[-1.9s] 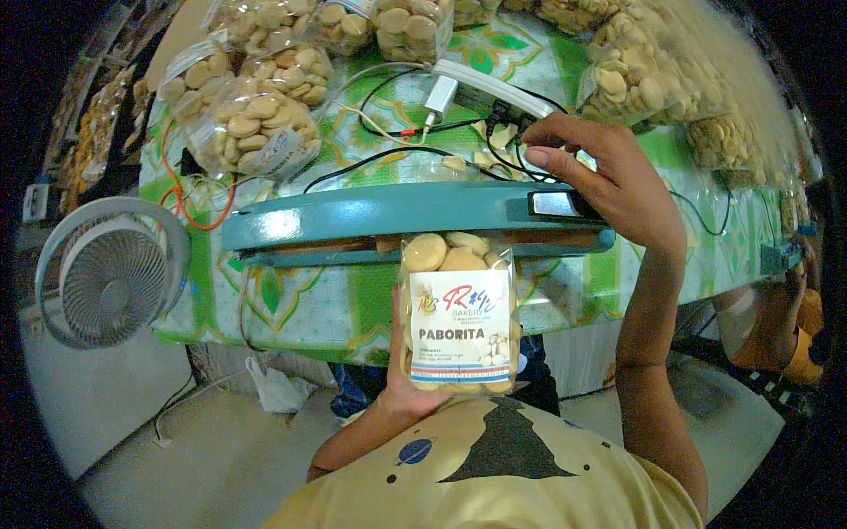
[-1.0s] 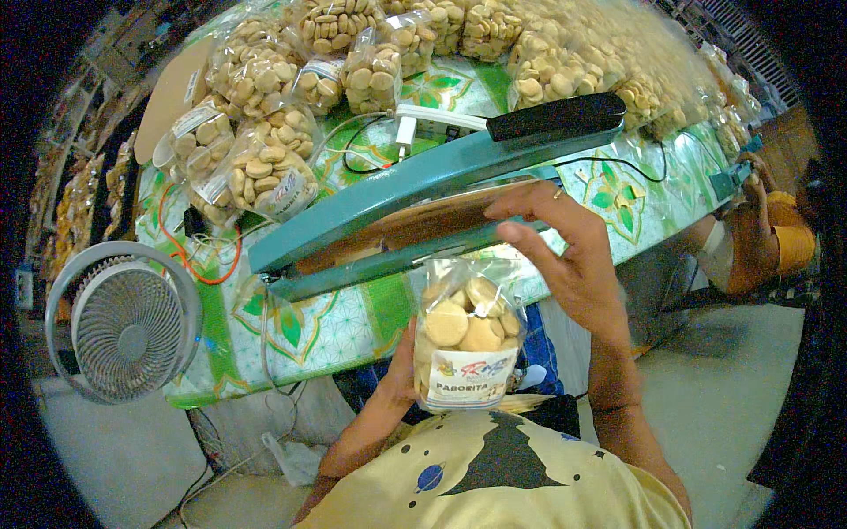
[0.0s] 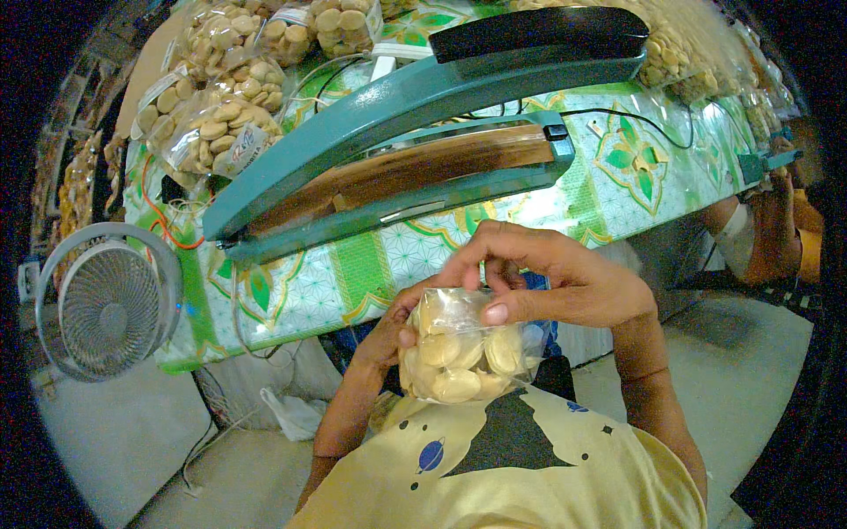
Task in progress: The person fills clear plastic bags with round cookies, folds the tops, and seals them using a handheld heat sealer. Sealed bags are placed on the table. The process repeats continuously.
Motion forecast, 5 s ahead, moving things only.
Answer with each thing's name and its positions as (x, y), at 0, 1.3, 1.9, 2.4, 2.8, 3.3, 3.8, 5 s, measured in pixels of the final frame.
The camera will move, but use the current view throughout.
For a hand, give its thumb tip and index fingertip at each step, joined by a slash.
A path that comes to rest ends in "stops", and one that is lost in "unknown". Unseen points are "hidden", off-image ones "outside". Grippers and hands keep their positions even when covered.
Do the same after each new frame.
clear bag of round cookies: (466, 346) (433, 310) (420, 260) (400, 263) (423, 259) (421, 258) (309, 280) outside
clear bag of round cookies: outside outside outside outside outside outside outside (560, 6)
left hand: (414, 334)/(467, 282) (378, 286)/(437, 242) (401, 259)/(389, 258) (410, 277)/(387, 265) (413, 279)/(403, 255) (400, 272)/(398, 256) (233, 265)/(241, 261) (305, 215)/(286, 149)
right hand: (488, 324)/(489, 306) (434, 292)/(432, 262) (443, 208)/(456, 198) (390, 265)/(383, 248) (452, 212)/(458, 213) (481, 211)/(494, 206) (598, 160)/(588, 190) (557, 3)/(572, 10)

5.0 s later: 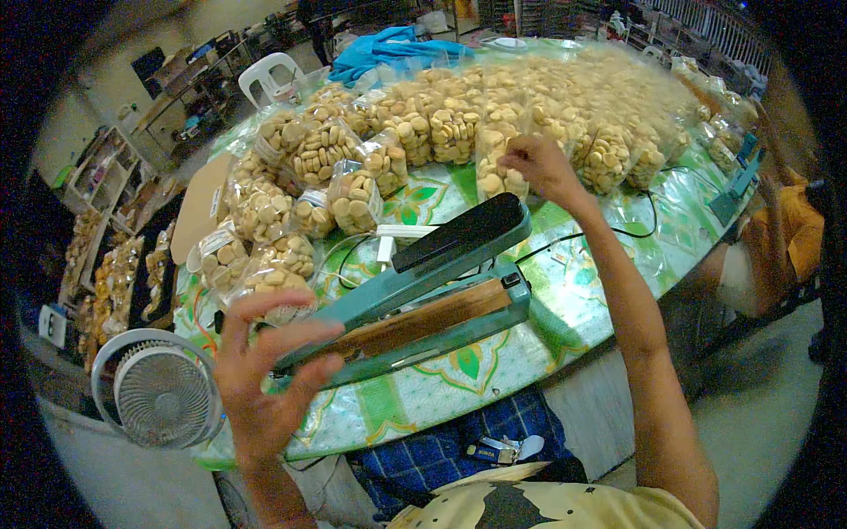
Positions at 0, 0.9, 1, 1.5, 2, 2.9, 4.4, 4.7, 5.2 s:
clear bag of round cookies: (503, 165) (500, 328) (492, 326) (497, 342) (446, 388) (423, 392) (416, 380) (413, 379) (411, 385)
left hand: (336, 358)/(326, 326) (549, 392)/(450, 295) (536, 378)/(436, 292) (440, 390)/(427, 319) (405, 403)/(417, 344) (389, 363)/(394, 359) (416, 405)/(409, 396) (408, 395)/(398, 390) (402, 405)/(397, 397)
right hand: (503, 160)/(517, 161) (623, 371)/(647, 169) (543, 418)/(559, 249) (495, 410)/(516, 310) (440, 448)/(466, 325) (447, 357)/(443, 356) (449, 389)/(449, 376) (444, 387)/(445, 376) (449, 390)/(451, 380)

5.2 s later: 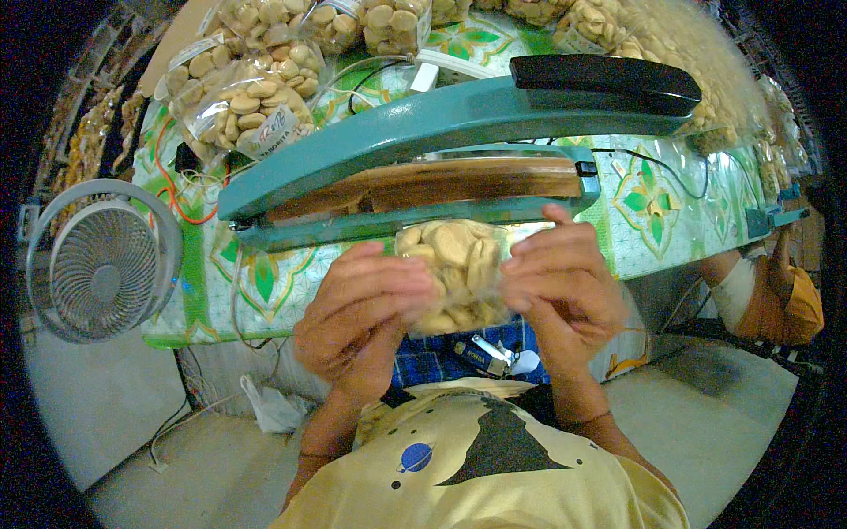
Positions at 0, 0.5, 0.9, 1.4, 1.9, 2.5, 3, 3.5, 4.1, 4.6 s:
clear bag of round cookies: (453, 275) (454, 279) (451, 272) (449, 263) (448, 263) (442, 264) (448, 263) (446, 301) (467, 274) (465, 277)
left hand: (425, 299)/(421, 286) (431, 290)/(430, 276) (432, 287)/(434, 269) (438, 274)/(397, 252) (436, 265)/(407, 248) (435, 264)/(429, 245) (443, 263)/(438, 242) (409, 294)/(422, 239) (401, 270)/(481, 260) (409, 269)/(474, 257)
right hand: (498, 291)/(507, 279) (488, 290)/(491, 274) (483, 291)/(484, 270) (484, 273)/(512, 257) (481, 263)/(488, 255) (486, 265)/(497, 245) (471, 259)/(468, 247) (490, 333)/(480, 305) (451, 183)/(454, 174) (468, 178)/(456, 152)

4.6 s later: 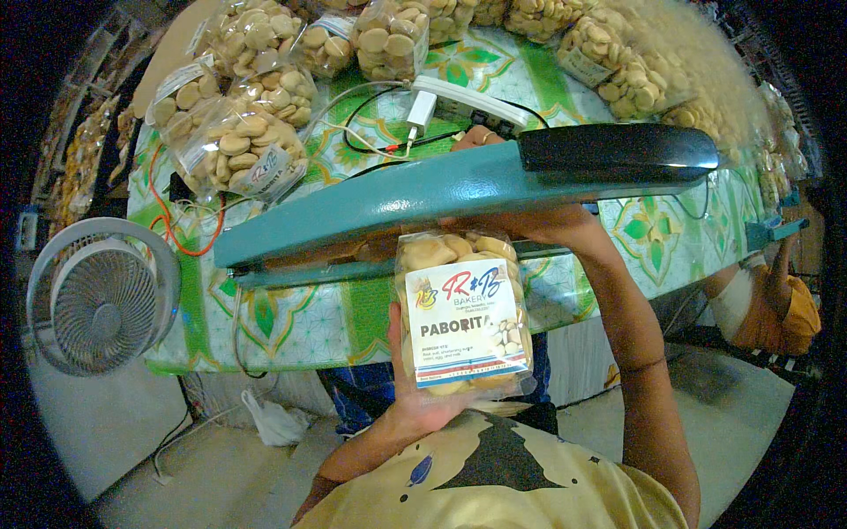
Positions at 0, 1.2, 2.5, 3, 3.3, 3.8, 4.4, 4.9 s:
teal heat sealer: (437, 198) (421, 222) (407, 222) (408, 225) (409, 226) (415, 225) (414, 216) (431, 198)
clear bag of round cookies: (463, 315) (456, 314) (459, 309) (458, 312) (460, 312) (454, 320) (456, 303) (465, 341)
left hand: (408, 309)/(472, 295) (395, 305)/(470, 285) (394, 296)/(476, 282) (388, 300)/(478, 287) (387, 303)/(478, 285) (409, 308)/(473, 293) (374, 294)/(471, 269) (406, 320)/(463, 301)
right hand: (466, 213)/(455, 183) (520, 152)/(529, 168) (523, 157)/(524, 172) (524, 159)/(528, 176) (524, 159)/(529, 176) (525, 155)/(533, 174) (557, 123)/(560, 122) (494, 284)/(492, 259)

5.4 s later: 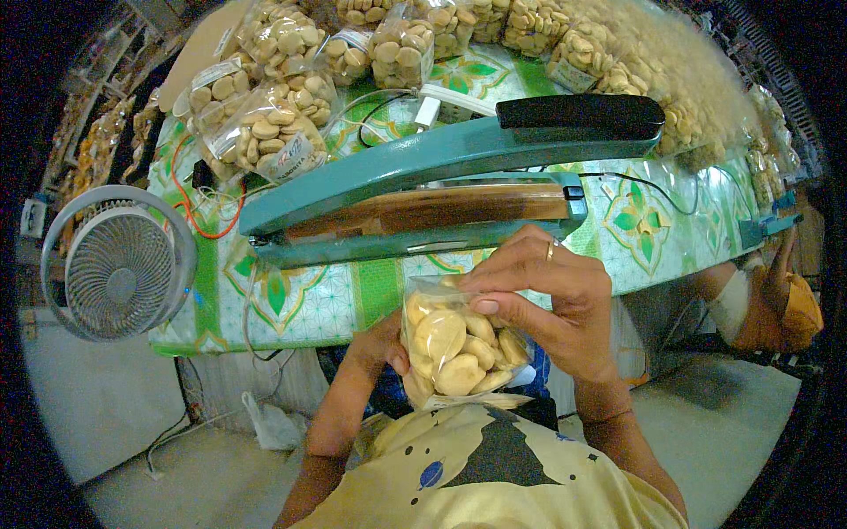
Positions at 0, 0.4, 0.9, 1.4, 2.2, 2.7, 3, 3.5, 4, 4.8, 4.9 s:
clear bag of round cookies: (459, 346) (448, 299) (492, 271) (480, 291) (463, 295) (272, 107) (233, 36) (347, 112) stops
clear bag of round cookies: (627, 82) (627, 82) (627, 82) (627, 82) (627, 82) (627, 82) (627, 82) (627, 82) (631, 94) (648, 251) (625, 232)
left hand: (413, 328)/(451, 291) (452, 295)/(441, 285) (403, 273)/(385, 268) (475, 290)/(466, 281) (481, 338)/(441, 268) (309, 157)/(191, 81) (213, 34)/(182, 35) (245, 80)/(209, 53) (274, 247)/(241, 210) (604, 374)/(586, 197) (602, 346)/(558, 176)
right hand: (479, 309)/(475, 289) (463, 301)/(464, 289) (536, 255)/(542, 252) (512, 297)/(513, 289) (581, 207)/(574, 206) (578, 215)/(579, 196) (579, 213)/(578, 200) (631, 127)/(634, 114) (658, 75)/(666, 92) (777, 148)/(772, 130) (741, 184)/(744, 157)

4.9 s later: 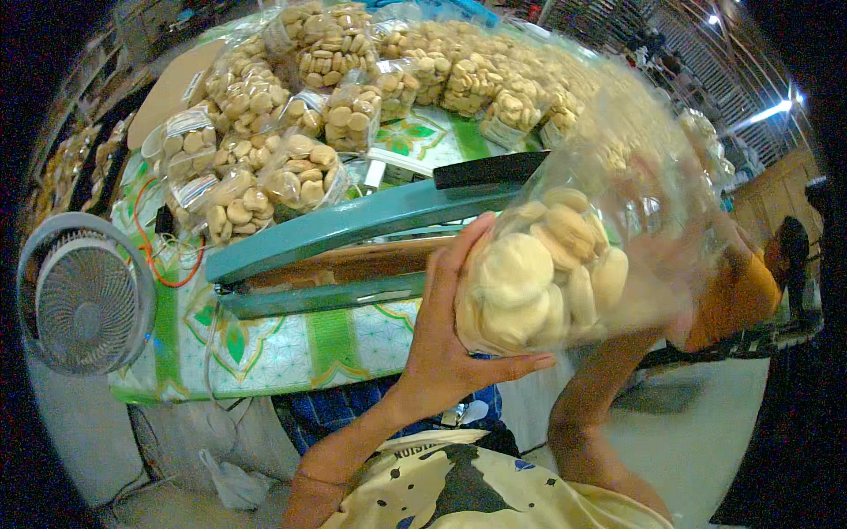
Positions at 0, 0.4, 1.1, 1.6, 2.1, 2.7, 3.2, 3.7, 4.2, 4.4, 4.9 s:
clear bag of round cookies: (549, 264) (588, 250) (423, 319) (422, 325) (401, 323) (396, 320) (403, 318) (406, 323) (409, 328) (409, 329) (408, 321)
left hand: (541, 361)/(485, 224) (495, 345)/(432, 216) (365, 308)/(394, 278) (381, 289)/(388, 282) (354, 319)/(364, 304) (387, 351)/(380, 330) (382, 320)/(382, 309) (382, 329)/(382, 312) (388, 337)/(393, 320) (393, 336)/(395, 321) (404, 322)/(385, 303)
right hand: (653, 205)/(658, 181) (585, 325)/(568, 249) (402, 382)/(446, 269) (445, 287)/(442, 276) (439, 311)/(432, 309) (431, 347)/(426, 334) (423, 325)/(427, 309) (430, 334)/(432, 323) (429, 334)/(427, 322) (433, 330)/(432, 321) (426, 314)/(460, 304)

